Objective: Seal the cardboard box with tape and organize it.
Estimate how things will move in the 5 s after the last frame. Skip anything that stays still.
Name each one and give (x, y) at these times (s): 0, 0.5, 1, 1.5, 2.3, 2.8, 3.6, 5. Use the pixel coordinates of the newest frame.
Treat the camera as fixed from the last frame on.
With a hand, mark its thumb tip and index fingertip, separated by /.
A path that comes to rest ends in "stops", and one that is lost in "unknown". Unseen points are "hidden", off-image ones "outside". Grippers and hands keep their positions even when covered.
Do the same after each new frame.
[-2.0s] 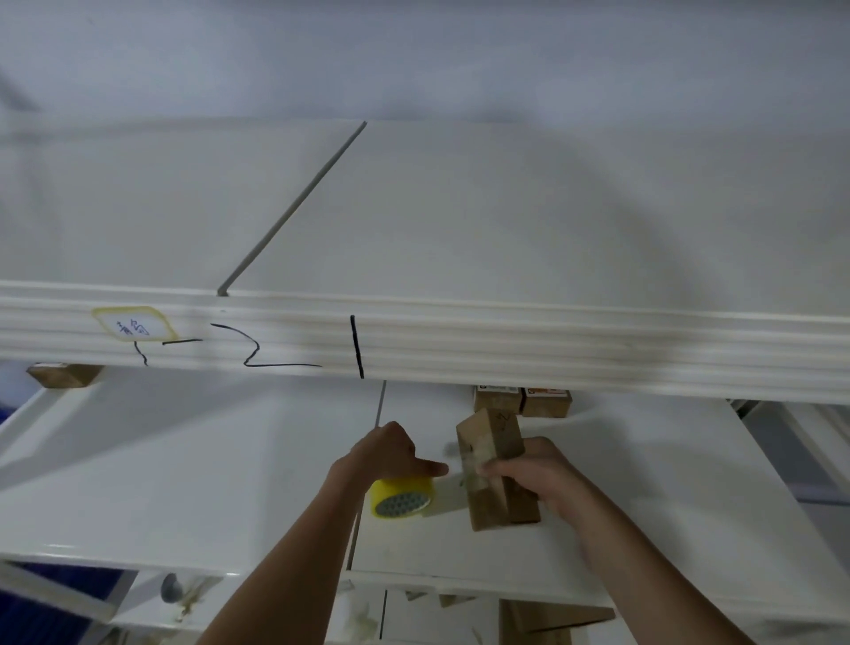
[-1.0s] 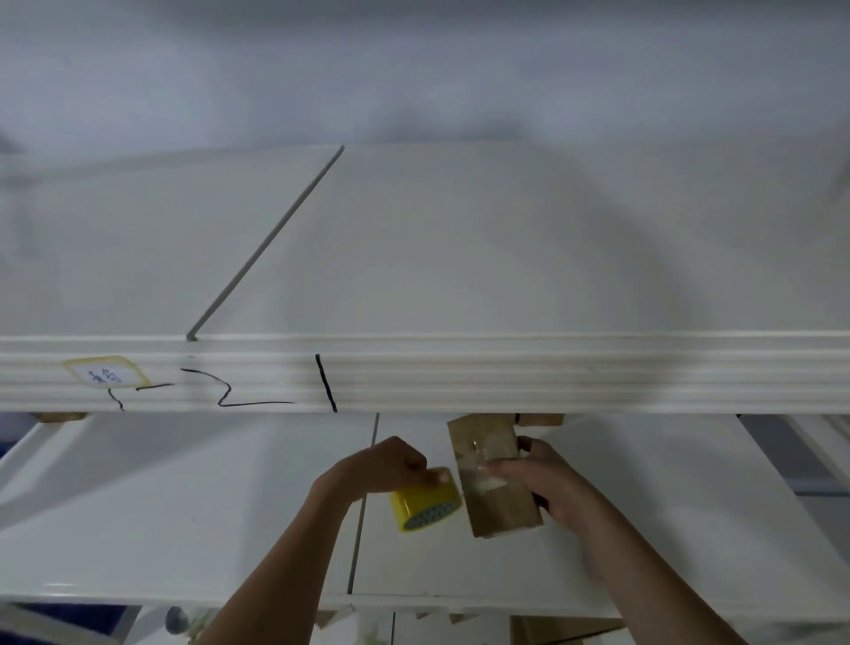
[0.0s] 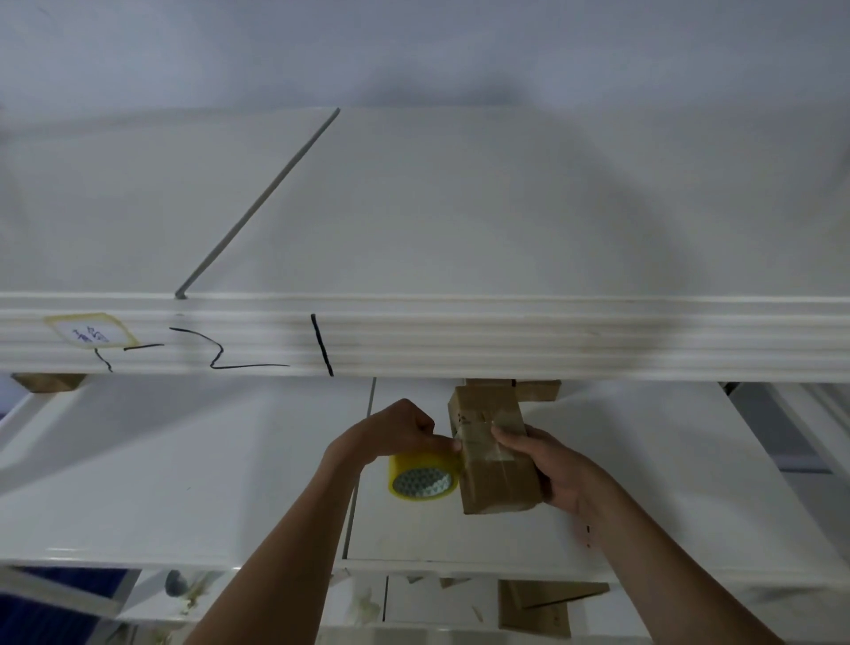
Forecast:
small cardboard box with shipping label: (493, 448) (484, 455) (494, 462) (490, 463) (479, 468) (492, 469) (486, 459) (482, 452)
yellow tape roll: (422, 473) (418, 472) (431, 475) (411, 491) (422, 475) (435, 475) (422, 480) (408, 473)
left hand: (460, 439)/(419, 445) (454, 446)/(424, 453) (455, 454)/(437, 456) (457, 465)/(420, 471) (460, 460)/(432, 459) (457, 456)/(432, 464) (461, 459)/(424, 462) (443, 451)/(410, 461)
right hand: (488, 431)/(480, 432) (454, 443)/(481, 432) (465, 463)/(482, 448) (468, 462)/(483, 449) (455, 468)/(460, 457) (479, 470)/(475, 459) (486, 464)/(476, 444) (479, 453)/(475, 435)

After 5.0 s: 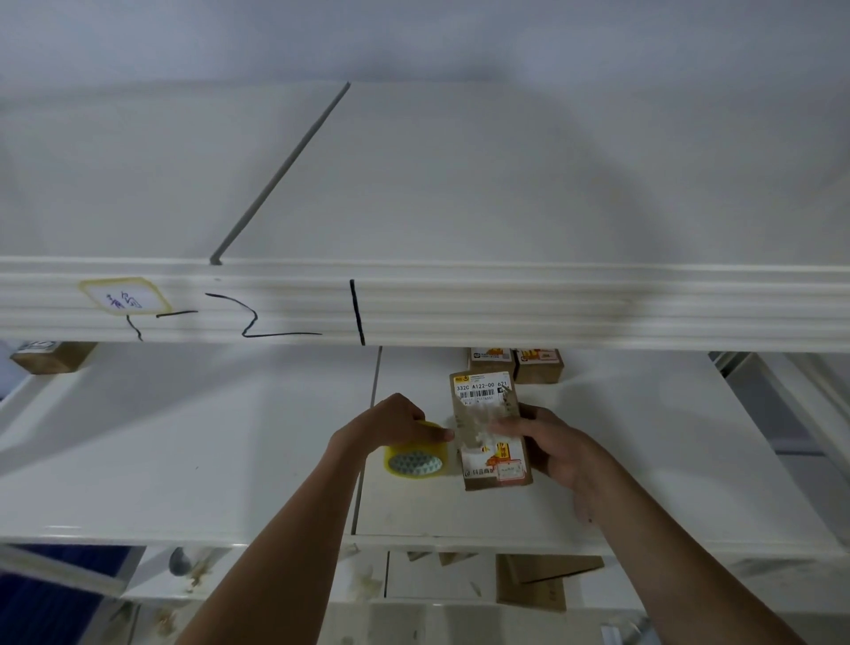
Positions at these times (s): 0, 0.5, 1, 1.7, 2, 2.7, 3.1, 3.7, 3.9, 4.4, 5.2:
small cardboard box with shipping label: (490, 431) (482, 436) (497, 435) (495, 428) (493, 422) (505, 441) (504, 440) (501, 440) (505, 445) (501, 472) (502, 473)
yellow tape roll: (416, 452) (419, 462) (434, 450) (409, 452) (434, 449) (446, 454) (403, 454) (424, 467) (421, 466) (418, 474) (424, 477)
left hand: (450, 430)/(418, 441) (462, 438)/(428, 444) (451, 426)/(426, 441) (449, 426)/(411, 436) (468, 418)/(431, 436) (464, 424)/(438, 440) (447, 432)/(412, 438) (464, 431)/(425, 446) (466, 436)/(432, 448) (450, 450)/(425, 448) (453, 446)/(438, 452)
right hand: (488, 432)/(482, 415) (484, 412)/(480, 419) (474, 437)/(483, 429) (486, 426)/(486, 417) (491, 416)/(477, 407) (490, 441)/(492, 430) (496, 442)/(497, 426) (503, 433)/(494, 421) (486, 436)/(497, 420) (486, 459)/(510, 465) (580, 494)/(589, 496)

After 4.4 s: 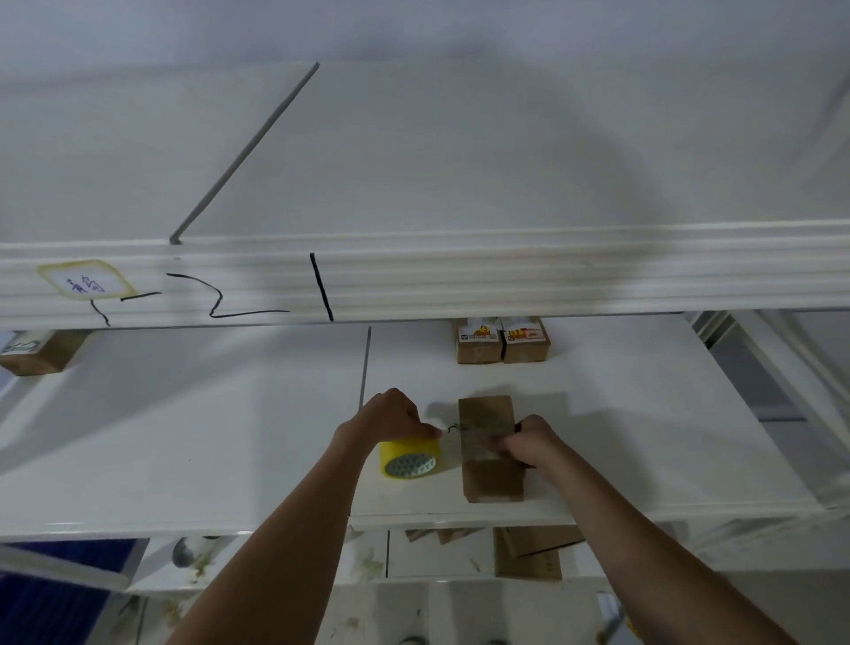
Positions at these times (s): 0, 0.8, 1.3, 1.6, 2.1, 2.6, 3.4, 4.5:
yellow tape roll: (409, 455) (415, 458) (414, 458) (414, 459) (413, 459) (414, 460) (412, 462) (405, 484)
small pink cutter: (571, 473) (570, 465) (503, 405) (466, 429) (465, 433) (462, 434) (462, 444) (483, 419)
left hand: (439, 430)/(415, 429) (442, 426)/(428, 432) (442, 426)/(428, 431) (441, 426)/(427, 431) (441, 426)/(430, 426) (438, 425)/(443, 429) (433, 425)/(443, 433) (418, 436)/(420, 443)
right hand: (475, 437)/(499, 442) (567, 467)/(577, 468) (495, 406)/(497, 398) (460, 429)/(462, 422) (455, 431)/(455, 423) (454, 433)/(452, 433) (460, 447)/(459, 458) (489, 414)/(487, 405)

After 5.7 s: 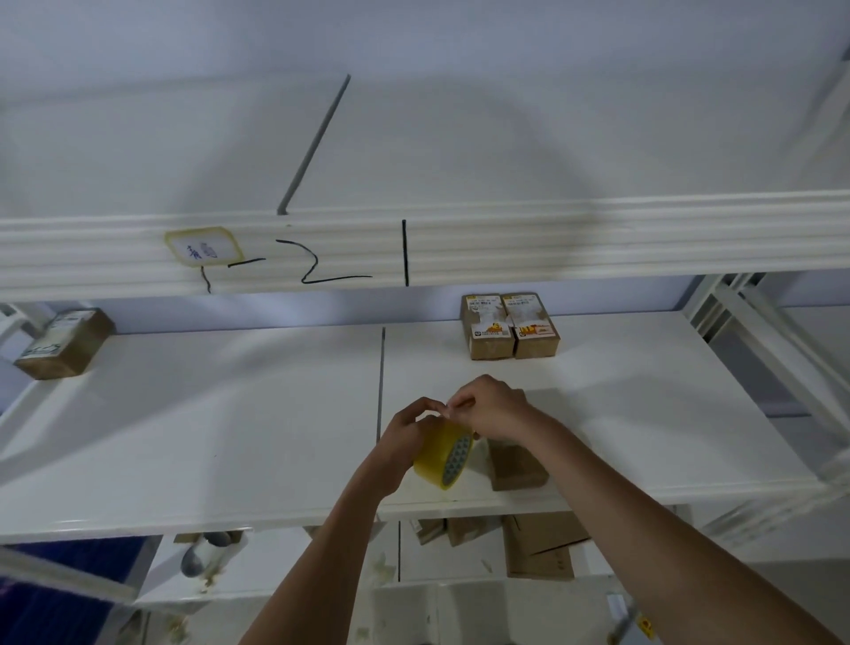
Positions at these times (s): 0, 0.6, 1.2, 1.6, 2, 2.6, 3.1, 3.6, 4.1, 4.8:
yellow tape roll: (444, 452) (419, 458) (430, 490) (439, 539) (416, 579) (395, 583) (397, 573) (393, 556) stops
left hand: (434, 415)/(451, 416) (424, 443)/(425, 418) (437, 465)/(435, 443) (454, 509)/(441, 486) (435, 511)/(407, 527) (400, 518)/(392, 557) (399, 516)/(397, 552) (397, 542)/(380, 567) (455, 464)/(457, 473) (483, 437)/(481, 444)
right hand: (440, 408)/(442, 410) (435, 419)/(433, 423) (442, 425)/(435, 427) (449, 463)/(445, 469) (424, 470)/(422, 469) (404, 474)/(399, 481) (412, 471)/(403, 469) (452, 442)/(452, 442) (523, 419)/(536, 405) (517, 429)/(529, 415)

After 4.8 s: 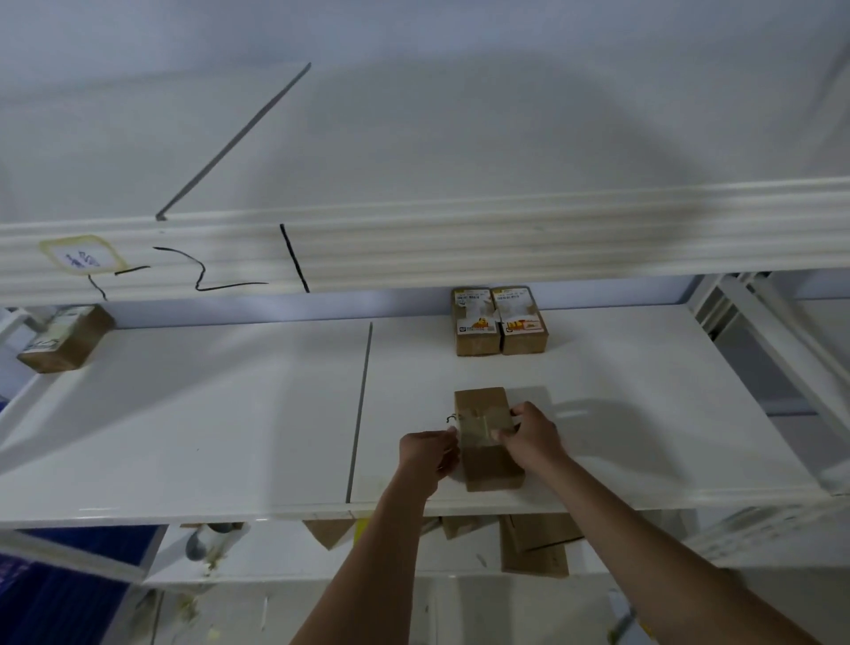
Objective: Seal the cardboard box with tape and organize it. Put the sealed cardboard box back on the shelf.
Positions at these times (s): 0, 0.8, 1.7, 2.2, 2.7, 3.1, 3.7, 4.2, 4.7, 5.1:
small cardboard box with shipping label: (487, 439) (488, 437) (488, 440) (414, 394) (393, 394) (385, 393) (408, 402) (414, 407) (392, 398) (386, 399)
left hand: (459, 436)/(457, 443) (445, 439)/(451, 430) (453, 431)/(461, 435) (432, 388)/(422, 396) (362, 389)/(379, 383) (372, 382)/(378, 377) (376, 379)/(404, 387) (389, 369)/(405, 399) (403, 383)/(398, 385) (368, 370)/(386, 383)
right hand: (493, 429)/(508, 414) (499, 428)/(515, 417) (492, 427)/(502, 427) (453, 383)/(435, 392) (399, 381)/(395, 391) (378, 385)/(382, 388) (420, 366)/(404, 395) (419, 377)/(424, 401) (434, 370)/(418, 396) (398, 367)/(394, 395)

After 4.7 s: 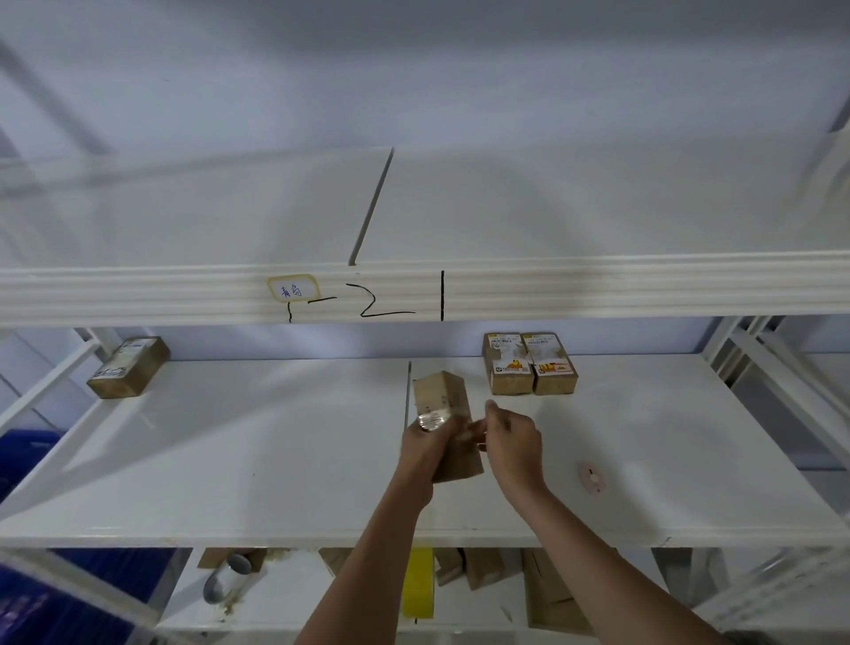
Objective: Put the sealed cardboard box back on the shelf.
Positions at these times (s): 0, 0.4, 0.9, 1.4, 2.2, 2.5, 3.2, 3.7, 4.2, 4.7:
small cardboard box with shipping label: (448, 426) (442, 426) (422, 446) (349, 446) (152, 441) (121, 420) (120, 399) (132, 402) (139, 387) (143, 361)
left hand: (463, 410)/(453, 413) (435, 397)/(443, 412) (402, 418)/(404, 437) (361, 452)/(345, 440) (131, 444)/(123, 430) (98, 430)/(95, 412) (107, 406)/(108, 400) (98, 436)/(119, 416) (110, 430)/(126, 392) (127, 404)/(132, 371)
right hand: (491, 399)/(475, 423) (460, 395)/(451, 423) (430, 419)/(441, 445) (385, 424)/(387, 421) (160, 428)/(172, 424) (134, 408)/(148, 403) (116, 439)/(120, 399) (104, 436)/(151, 392) (147, 427)/(155, 402) (141, 409)/(151, 377)

